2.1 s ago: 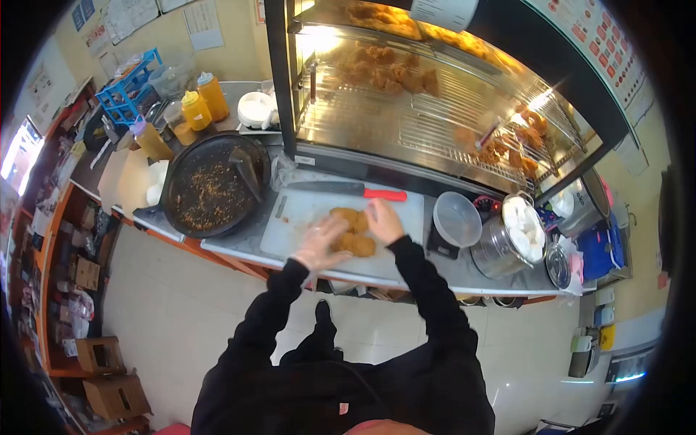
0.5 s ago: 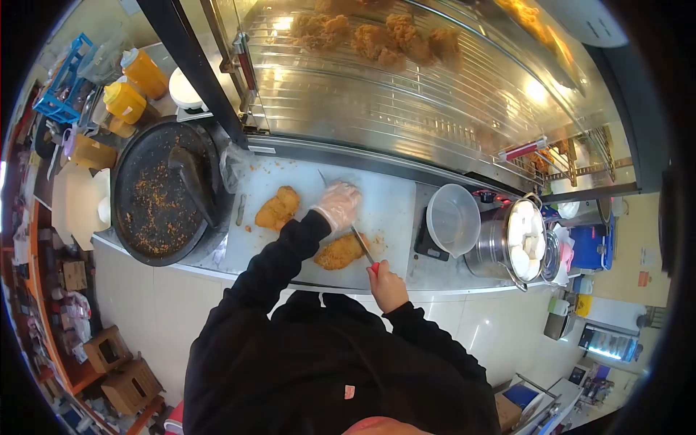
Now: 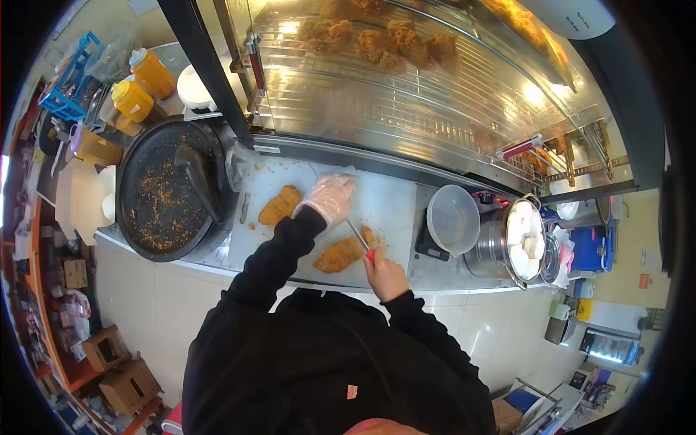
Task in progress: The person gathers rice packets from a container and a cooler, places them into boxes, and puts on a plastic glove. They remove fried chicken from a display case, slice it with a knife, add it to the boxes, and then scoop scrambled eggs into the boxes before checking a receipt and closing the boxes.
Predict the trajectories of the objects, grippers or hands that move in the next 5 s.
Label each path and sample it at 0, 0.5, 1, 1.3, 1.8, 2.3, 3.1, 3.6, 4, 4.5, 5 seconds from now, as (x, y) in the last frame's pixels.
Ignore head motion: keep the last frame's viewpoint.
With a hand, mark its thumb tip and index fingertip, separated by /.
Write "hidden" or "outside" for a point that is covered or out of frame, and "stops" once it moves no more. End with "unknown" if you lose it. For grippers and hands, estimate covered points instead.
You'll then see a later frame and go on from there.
red-handled knife: (356, 233) (346, 240) (336, 247) (333, 234) (342, 240) (337, 241) (328, 242) (393, 276) (368, 282) (283, 323) (101, 235)
fried chicken fillet: (343, 253) (343, 253) (343, 253) (339, 251) (348, 245) (348, 245) (348, 245) (354, 245) (377, 244) (265, 264) (77, 209)
left hand: (347, 201)/(353, 188) (340, 209)/(345, 196) (334, 218)/(338, 206) (328, 262)/(320, 246) (339, 236)/(330, 217) (342, 207)/(347, 193) (340, 208)/(343, 190) (326, 266)/(375, 255) (375, 264)/(396, 229) (278, 281)/(257, 245) (87, 196)/(83, 199)
right hand: (364, 258)/(378, 258) (352, 267)/(365, 268) (341, 277)/(353, 277) (346, 274)/(357, 273) (352, 282)/(364, 283) (341, 272)/(354, 274) (329, 269)/(342, 270) (385, 310)/(383, 315) (367, 300)/(358, 309) (303, 338)/(303, 343) (103, 241)/(113, 249)

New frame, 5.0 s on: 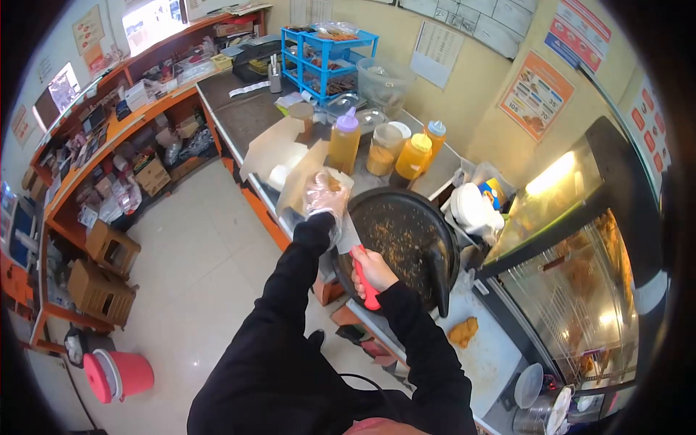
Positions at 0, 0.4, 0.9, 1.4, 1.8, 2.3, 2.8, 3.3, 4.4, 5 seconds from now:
red-handled knife: (350, 239) (415, 275) (484, 363) (479, 346) (471, 351) (467, 349) (453, 351) (454, 357) (448, 358) (446, 361)
fried chicken fillet: (463, 332) (463, 332) (463, 332) (469, 362) (455, 356) stops
left hand: (346, 187)/(325, 177) (341, 175)/(317, 169) (448, 331)/(462, 318) (472, 376)/(486, 346) (490, 330)/(492, 314) (474, 326)/(483, 309) (463, 329)/(472, 315) (466, 335)/(475, 319) (458, 338)/(471, 324) (461, 341)/(472, 328)
right hand: (356, 250)/(355, 264) (422, 304)/(421, 313) (480, 394)/(485, 398) (491, 380)/(495, 378) (484, 376)/(488, 377) (481, 370)/(484, 371) (467, 371)/(471, 372) (468, 378)/(470, 381) (459, 378)/(462, 380) (458, 381)/(459, 388)

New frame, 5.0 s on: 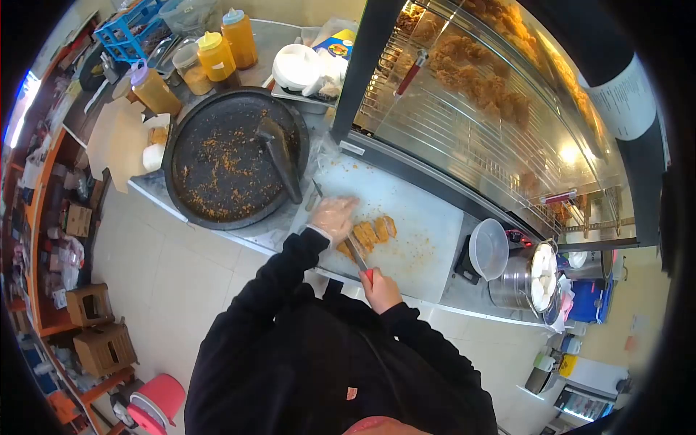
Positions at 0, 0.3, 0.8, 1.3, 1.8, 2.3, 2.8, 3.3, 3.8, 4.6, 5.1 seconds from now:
red-handled knife: (353, 248) (352, 249) (403, 255) (371, 282) (393, 267) (393, 207) (375, 206) (387, 226) stops
fried chicken fillet: (367, 236) (367, 236) (367, 236) (380, 241) (367, 201) (78, 161) hidden hidden hidden hidden hidden
sliding glass door with red handle: (559, 198) (559, 198) (559, 198) (559, 198) (559, 198) (559, 198) (559, 198) (559, 198) (559, 198) (579, 207) (576, 205)
left hand: (347, 223)/(356, 201) (344, 222)/(356, 202) (342, 264)/(374, 225) (377, 259)/(398, 235) (381, 215)/(375, 200) (65, 160)/(71, 151) (120, 120)/(117, 118) (62, 117)/(65, 108) (315, 203)/(331, 175) (393, 214)/(396, 200) (381, 213)/(382, 203)
right hand: (362, 274)/(372, 280) (355, 273)/(364, 279) (398, 300)/(392, 304) (373, 307)/(358, 315) (395, 300)/(382, 316) (400, 250)/(413, 239) (360, 226)/(375, 218) (483, 218)/(493, 219) (550, 226)/(557, 216) (569, 237)/(578, 238) (581, 237)/(586, 242)

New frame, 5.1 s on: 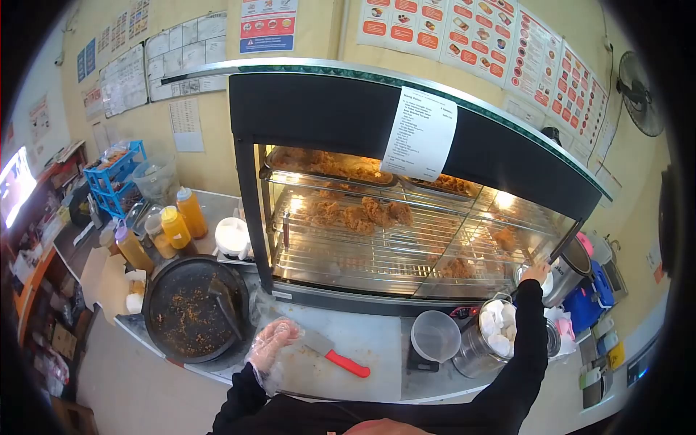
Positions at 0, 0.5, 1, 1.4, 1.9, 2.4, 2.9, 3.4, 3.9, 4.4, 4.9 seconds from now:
fried chicken fillet: (137, 287) (137, 287) (137, 287) (137, 287) (137, 287) (137, 287) (137, 287) (137, 287) (134, 286) (95, 280) (91, 251)
fried chicken fillet: hidden hidden hidden hidden hidden hidden (110, 282) (110, 282) (124, 279) (85, 271) (89, 237)
paper takeout box: (130, 294) (130, 294) (130, 294) (130, 294) (130, 294) (130, 294) (130, 294) (130, 294) (128, 292) (92, 285) (89, 254)
paper takeout box: (103, 279) (103, 279) (103, 279) (103, 279) (103, 279) (103, 279) (103, 279) (103, 279) (116, 284) (77, 274) (79, 234)
printed paper receipt: (420, 134) (420, 134) (420, 134) (420, 134) (421, 134) (296, 293) (126, 391) (79, 353) (110, 303) (68, 287) (66, 265)
left hand: (285, 330)/(290, 325) (322, 347)/(325, 341) (276, 352)/(276, 342) (254, 328)/(246, 314) (386, 185)/(402, 150) (282, 333)/(282, 302) (128, 391)/(137, 382) (90, 356)/(88, 349) (117, 302)/(117, 304) (76, 290)/(76, 287) (70, 254)/(75, 259)
right hand: (526, 270)/(535, 268) (328, 346)/(329, 339) (292, 346)/(292, 344) (270, 312)/(267, 309) (260, 312)/(261, 312) (299, 351)/(291, 321) (132, 391)/(135, 389) (130, 324)/(125, 312) (118, 316)/(116, 312) (81, 303)/(80, 300) (77, 264)/(78, 259)

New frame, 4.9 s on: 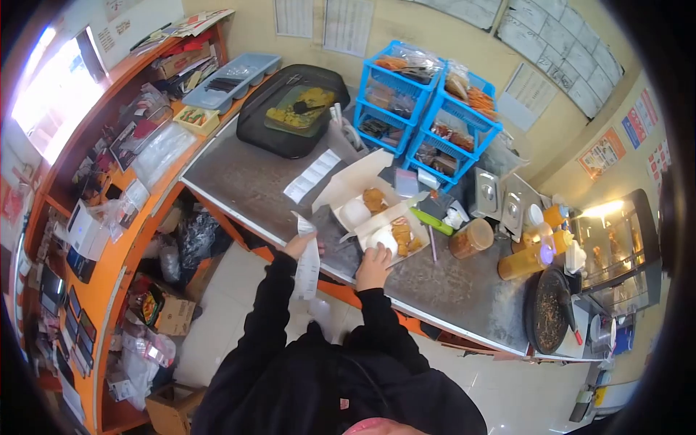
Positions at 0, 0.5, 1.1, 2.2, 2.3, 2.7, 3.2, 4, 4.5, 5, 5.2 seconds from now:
printed paper receipt: (307, 257) (339, 217) (383, 155) (373, 130) (372, 128) (365, 125) (362, 131) (322, 145) (318, 145) (335, 150) (341, 152)
light brown sauce packet: hidden hidden hidden (456, 82) (455, 83) (451, 75) (456, 74) (369, 186) (362, 190) stops
dark sauce packet: hidden hidden hidden hidden hidden hidden hidden hidden (405, 107) (419, 148) (419, 220)
left hand: (315, 231)/(320, 237) (321, 172)/(361, 179) (360, 118)/(401, 129) (352, 100)/(388, 112) (350, 99)/(386, 110) (343, 97)/(380, 106) (338, 98)/(379, 106) (292, 123)/(332, 121) (289, 124)/(328, 123) (307, 126)/(348, 129) (316, 124)/(357, 130)
right hand: (364, 260)/(369, 252) (349, 249)/(346, 248) (462, 151)/(470, 148) (468, 109)/(456, 104) (465, 107)/(456, 102) (466, 82)/(465, 82) (474, 74)/(475, 74) (373, 194)/(371, 194) (392, 104)/(395, 99) (423, 129)/(429, 125) (428, 193)/(432, 176)

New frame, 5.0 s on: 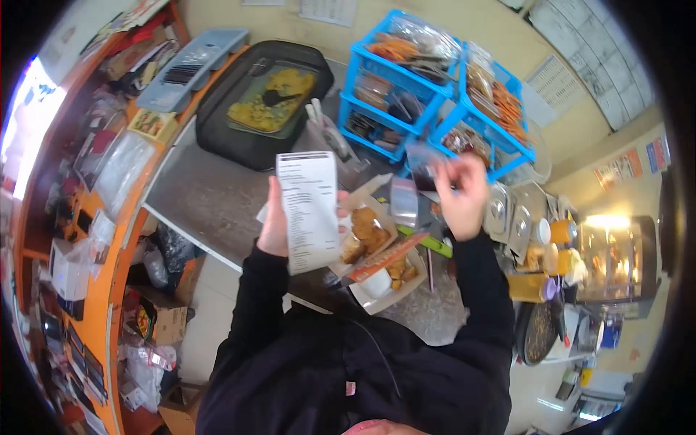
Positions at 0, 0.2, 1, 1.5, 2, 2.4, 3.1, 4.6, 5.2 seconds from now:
printed paper receipt: (310, 211) (319, 212) (380, 221) (406, 237) (443, 230) (410, 191) (410, 192) (325, 261) (380, 315)
dark sauce packet: (425, 170) (418, 261) (390, 290) (389, 294) (389, 294) (389, 294) (389, 294) hidden hidden
clear packet of green garnish: hidden hidden hidden hidden hidden hidden (533, 137) (387, 281) (378, 286)
left hand: (266, 177)/(329, 173) (279, 173)/(342, 174) (336, 172)/(411, 180) (380, 192)/(440, 208) (422, 184)/(470, 204) (375, 159)/(425, 166) (375, 160)/(425, 165) (307, 231)/(343, 235) (376, 330)/(381, 307)
right hand: (439, 171)/(449, 167) (435, 267)/(444, 246) (410, 293)/(412, 286) (407, 277)/(411, 279) (543, 183)/(540, 189) (513, 146)/(515, 137) (538, 140)/(539, 140) (400, 278)/(394, 267) (391, 283)/(383, 272)

